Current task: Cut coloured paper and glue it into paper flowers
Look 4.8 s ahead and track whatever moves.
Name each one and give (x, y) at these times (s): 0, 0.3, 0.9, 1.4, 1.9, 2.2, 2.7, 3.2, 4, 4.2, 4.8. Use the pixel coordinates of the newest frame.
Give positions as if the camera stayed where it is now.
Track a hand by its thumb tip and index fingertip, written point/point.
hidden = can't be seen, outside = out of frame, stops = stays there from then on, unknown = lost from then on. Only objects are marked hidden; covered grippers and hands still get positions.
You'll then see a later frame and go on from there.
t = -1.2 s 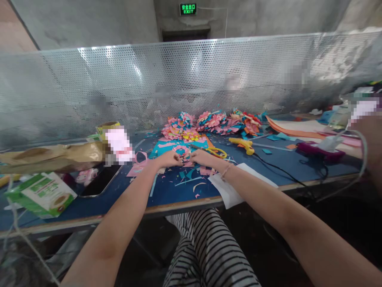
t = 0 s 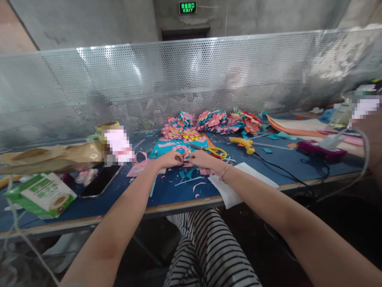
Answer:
yellow hot glue gun: (244, 143) (244, 143) (244, 143) (244, 143) (244, 143) (244, 143) (244, 143) (244, 143) (241, 142) (240, 142) (218, 125)
small pink paper petal: hidden hidden (184, 148) (185, 147) (186, 147) (185, 147) (187, 148) (187, 147) (171, 143) (170, 142) (176, 145)
left hand: (182, 165)/(183, 165) (182, 165)/(182, 165) (183, 157)/(181, 158) (183, 149)/(181, 152) (184, 149)/(181, 153) (183, 149)/(182, 151) (187, 154)/(184, 155) (189, 151)/(185, 152) (172, 143)/(169, 141) (174, 144)/(170, 142) (180, 146)/(176, 147)
right hand: (192, 160)/(193, 164) (193, 161)/(194, 165) (191, 147)/(195, 149) (186, 149)/(189, 145) (189, 148)/(190, 144) (189, 148)/(189, 144) (188, 150)/(188, 143) (189, 149)/(190, 142) (238, 149)/(247, 144) (239, 148)/(242, 146) (217, 135)/(220, 130)

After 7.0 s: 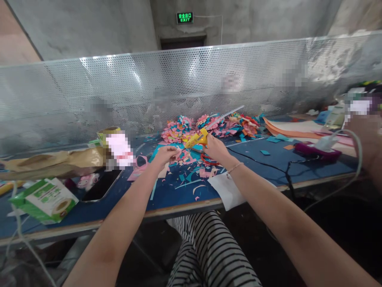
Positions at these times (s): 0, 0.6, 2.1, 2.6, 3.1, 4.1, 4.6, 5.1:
yellow hot glue gun: (198, 139) (238, 142) (245, 145) stops
pink and blue paper flower: (183, 159) (183, 159) (181, 144) (185, 138) (188, 144) (187, 143) stops
small pink paper petal: (179, 151) (173, 149) (164, 141) (171, 147) (177, 148) (177, 148) hidden hidden
left hand: (182, 152)/(177, 152) (176, 151)/(172, 149) (166, 142)/(161, 141) (175, 148)/(170, 148) (180, 149)/(175, 147) (175, 150)/(173, 144) (174, 148)/(174, 142) (177, 149)/(177, 144)
right hand: (203, 146)/(204, 140) (239, 146)/(244, 140) (190, 142)/(186, 135) (193, 137)/(191, 132) (190, 136)/(190, 138) (186, 146)/(186, 134) (186, 144)/(186, 131) (188, 144)/(188, 131)

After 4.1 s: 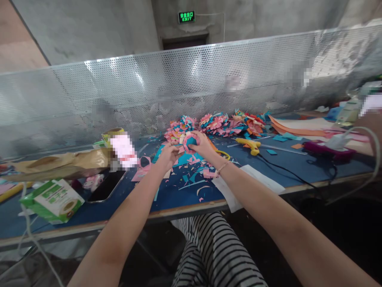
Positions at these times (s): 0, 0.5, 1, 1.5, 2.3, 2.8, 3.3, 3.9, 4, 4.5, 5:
red and yellow scissors: (223, 154) (223, 154) (223, 154) (223, 154) (223, 154) (223, 154) (223, 154) (223, 154) (223, 154) (223, 154) (210, 154)
pink and blue paper flower: (190, 143) (191, 141) (192, 141) (192, 140) (191, 142) (190, 144) (189, 148) (189, 158) stops
left hand: (179, 150)/(177, 144) (178, 148)/(178, 142) (180, 150)/(180, 144) (183, 144)/(180, 142) (186, 149)/(179, 145) (185, 150)/(178, 146) (185, 148)/(179, 145) (174, 147)/(170, 151) (172, 147)/(169, 152) (170, 152)/(169, 153) (173, 163)/(171, 158)
right hand: (189, 146)/(189, 133) (190, 144)/(190, 131) (191, 144)/(191, 131) (191, 143)/(192, 129) (190, 145)/(190, 132) (189, 147)/(189, 133) (190, 147)/(188, 137) (191, 154)/(188, 145) (192, 153)/(188, 145) (203, 155)/(200, 152) (211, 158)/(211, 157)

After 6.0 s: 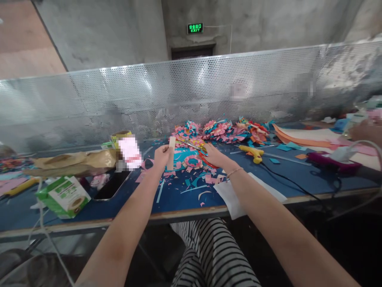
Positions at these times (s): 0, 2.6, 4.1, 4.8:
long peach paper strip: (171, 154) (179, 147) (178, 148) (179, 152)
left hand: (172, 148)/(173, 148) (178, 146)/(177, 150) (178, 146)/(179, 150) (179, 149)/(180, 152)

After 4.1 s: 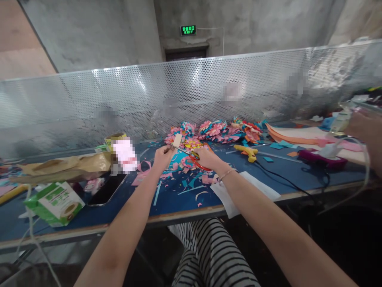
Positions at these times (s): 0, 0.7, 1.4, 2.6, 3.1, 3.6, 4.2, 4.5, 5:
long peach paper strip: (174, 150) (175, 154) (171, 168) stops
short peach paper piece: hidden hidden (173, 157) (173, 149) (168, 145) (169, 146) (169, 145) (168, 146) (166, 144)
left hand: (174, 149)/(175, 152) (175, 151)/(176, 154) (176, 159)/(175, 160) (178, 153)/(174, 152) (173, 147)/(169, 146) (174, 148)/(172, 147) (175, 148)/(173, 146) (173, 147)/(173, 145) (169, 144)/(166, 145)
right hand: (188, 161)/(192, 155) (190, 158)/(193, 155) (196, 152)/(200, 149) (190, 155)/(196, 147) (189, 158)/(192, 149) (187, 161)/(190, 154) stops

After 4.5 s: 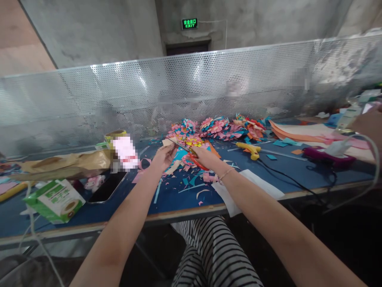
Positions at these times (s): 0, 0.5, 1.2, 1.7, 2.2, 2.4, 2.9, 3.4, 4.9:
red and yellow scissors: (189, 151) (190, 151) (194, 156) (194, 156) (194, 156) (194, 155) (199, 155) (204, 162) (200, 146)
short peach paper piece: (168, 143) (166, 141) (173, 145) (173, 145) (172, 144) (172, 144) (168, 144) (182, 158) (194, 161)
left hand: (174, 144)/(173, 142) (169, 141)/(166, 142) (172, 145)/(171, 144) (172, 146)/(171, 144) (168, 141)/(170, 143) (172, 143)/(171, 145) (167, 141)/(167, 143) (182, 156)/(179, 158) (197, 159)/(192, 156)
right hand: (187, 158)/(190, 152) (186, 158)/(191, 153) (191, 160)/(196, 158) (191, 160)/(196, 159) (191, 160)/(196, 159) (193, 158)/(197, 159) (195, 160)/(200, 157) (207, 175)/(210, 169) (199, 152)/(200, 147)

